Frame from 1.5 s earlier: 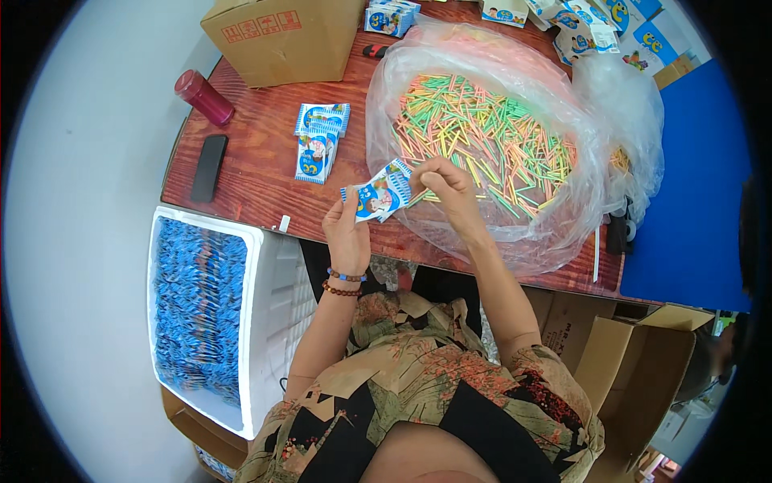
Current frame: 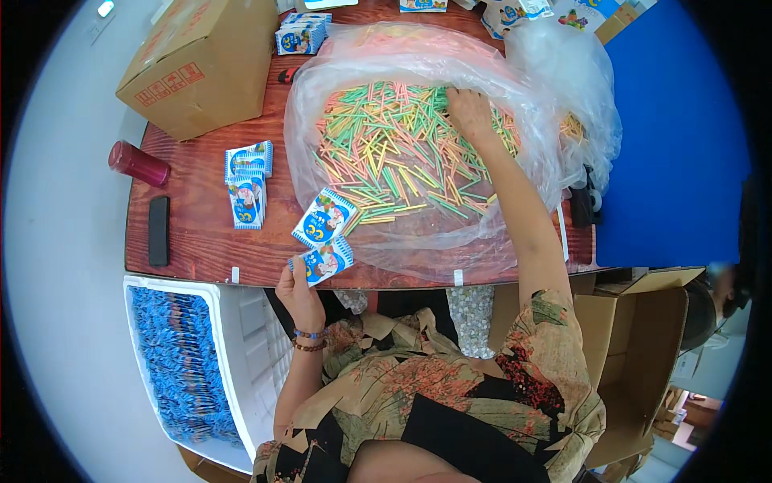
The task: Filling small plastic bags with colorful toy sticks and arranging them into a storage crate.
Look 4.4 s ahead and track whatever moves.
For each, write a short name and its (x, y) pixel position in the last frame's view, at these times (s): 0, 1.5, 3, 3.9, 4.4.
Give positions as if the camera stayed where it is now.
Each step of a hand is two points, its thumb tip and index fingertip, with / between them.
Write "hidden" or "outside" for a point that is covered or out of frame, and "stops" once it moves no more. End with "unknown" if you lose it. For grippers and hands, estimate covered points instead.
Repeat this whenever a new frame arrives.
small blue and white printed bag: (324, 261) (324, 261) (326, 227) (326, 220) (324, 197)
bunch of green sticks: hidden (403, 154) (382, 173) (368, 199) (347, 167)
left hand: (295, 261)/(307, 258) (296, 259)/(307, 256) (302, 228)/(316, 223) (300, 220)/(312, 215) (305, 197)/(315, 192)
right hand: (455, 102)/(454, 92) (395, 158)/(396, 152) (398, 156)/(388, 153) (382, 186)/(372, 181) (358, 162)/(344, 147)

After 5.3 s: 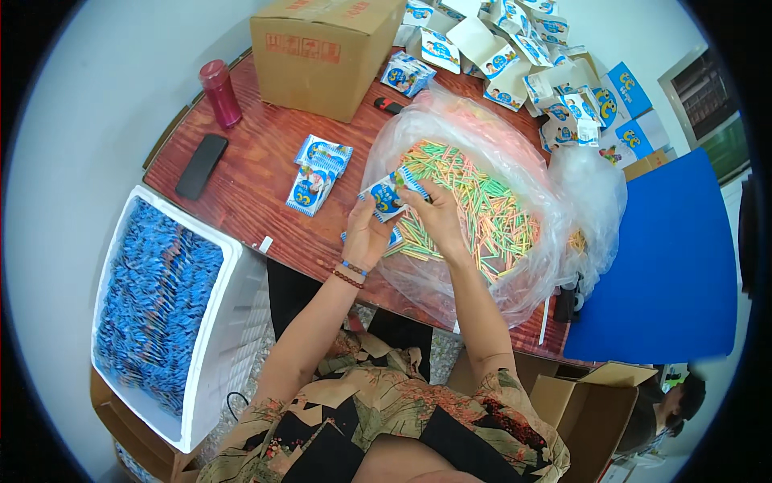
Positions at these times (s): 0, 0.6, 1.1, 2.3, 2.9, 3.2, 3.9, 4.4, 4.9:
small blue and white printed bag: (392, 194) (306, 194) stops
small blue and white printed bag: (369, 234) (369, 234) (371, 234) (375, 237) (389, 255) (389, 261) (357, 247) (367, 248) (362, 251)
left hand: (369, 193)/(381, 184) (307, 224)/(289, 207) (359, 240)/(346, 226) (357, 230)/(361, 227) (357, 241)/(369, 246) (367, 244)/(376, 249) (330, 242)/(343, 249) (340, 242)/(352, 250) (339, 247)/(349, 252)
right hand: (400, 194)/(402, 185) (312, 186)/(320, 182) (387, 223)/(397, 213) (390, 239)/(385, 234) (409, 273)/(410, 257) (391, 284)/(394, 274) (465, 210)/(466, 205) (490, 188)/(492, 181) (496, 193)/(496, 182)

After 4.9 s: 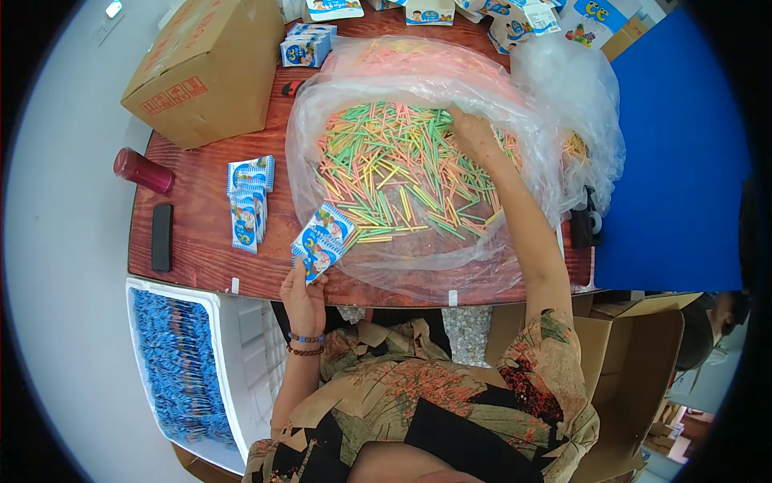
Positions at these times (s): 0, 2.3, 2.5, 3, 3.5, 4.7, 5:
small blue and white printed bag: (318, 258) (322, 249) (320, 251) (299, 248) (268, 246) (245, 238) (245, 238)
left hand: (297, 262)/(310, 263) (301, 248)/(317, 240) (297, 250)/(314, 243) (288, 245)/(302, 233) (262, 251)/(268, 235) (280, 248)/(261, 239) (314, 232)/(301, 230)
right hand: (459, 126)/(454, 114) (356, 218)/(344, 214) (348, 225)/(336, 220) (309, 234)/(301, 201) (280, 244)/(278, 238) (345, 216)/(347, 198) (342, 208)/(342, 191)

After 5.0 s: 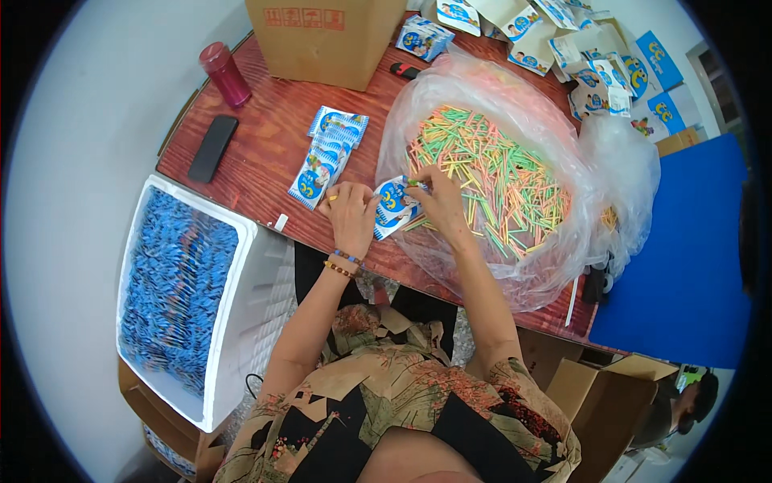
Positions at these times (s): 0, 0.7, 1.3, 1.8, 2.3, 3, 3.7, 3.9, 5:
small blue and white printed bag: (396, 199) (396, 215) (400, 223) (409, 228) (400, 227) (397, 231) (396, 234) (395, 234) (401, 238)
left hand: (380, 201)/(370, 194) (386, 208)/(388, 205) (377, 210)/(386, 208) (388, 212)/(401, 215) (379, 217)/(391, 219) (374, 220)/(386, 221) (373, 222)/(385, 223) (372, 223)/(385, 224) (380, 224)/(390, 224)
right hand: (414, 189)/(420, 175) (418, 211)/(417, 214) (442, 223)/(439, 214) (425, 250)/(417, 230) (493, 207)/(488, 201) (520, 180)/(520, 171) (521, 173)/(522, 166) (520, 169)/(523, 166) (487, 184)/(488, 184)

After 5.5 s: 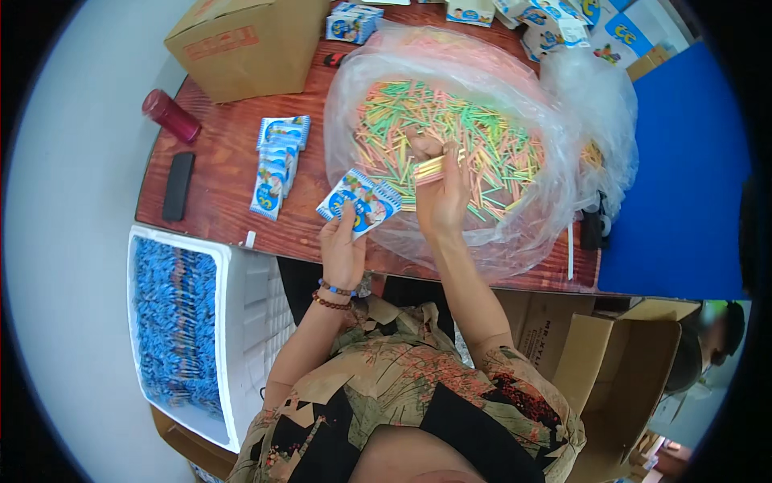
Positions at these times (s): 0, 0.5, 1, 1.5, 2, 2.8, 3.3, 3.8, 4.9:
small blue and white printed bag: (370, 210) (363, 214) (355, 213) (326, 205) (287, 210) (266, 192) stops
small blue and white printed bag: (346, 196) (346, 196) (346, 196) hidden hidden (351, 201) (347, 194) (353, 205) (366, 212)
bunch of yellow and pink sticks: (435, 168) (404, 182) hidden hidden hidden hidden hidden hidden hidden
left hand: (346, 205)/(358, 201) (337, 208)/(354, 204) (335, 208)/(349, 200) (310, 205)/(327, 189) (270, 229)/(270, 217) (281, 211)/(256, 198) (321, 209)/(304, 193) (341, 197)/(346, 191) (347, 202)/(356, 200)
right hand: (455, 149)/(432, 142) (423, 165)/(401, 156) (385, 185)/(370, 177) (336, 222)/(339, 173) (303, 209)/(303, 203) (361, 174)/(366, 159) (364, 172)/(370, 163) (374, 199)/(373, 195) (383, 238)/(373, 222)

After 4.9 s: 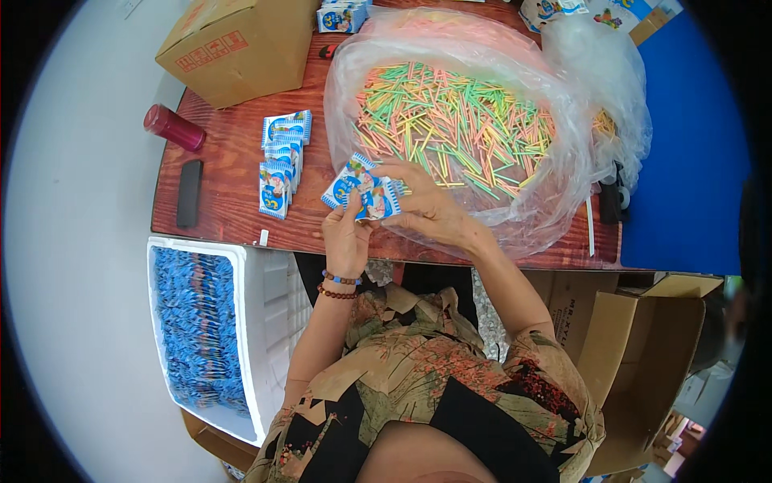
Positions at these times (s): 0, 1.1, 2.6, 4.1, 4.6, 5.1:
bunch of yellow and pink sticks: hidden hidden hidden (455, 140) (464, 140) (424, 160)
left hand: (353, 192)/(362, 189) (346, 205)/(358, 205) (339, 209)/(351, 208) (341, 210)/(351, 209) (345, 208)/(355, 208) (346, 196)/(357, 194)
right hand: (391, 225)/(379, 211) (489, 132)/(495, 126) (470, 131)/(467, 123) (448, 148)/(447, 142) (459, 144)/(457, 140) (433, 151)/(420, 135)

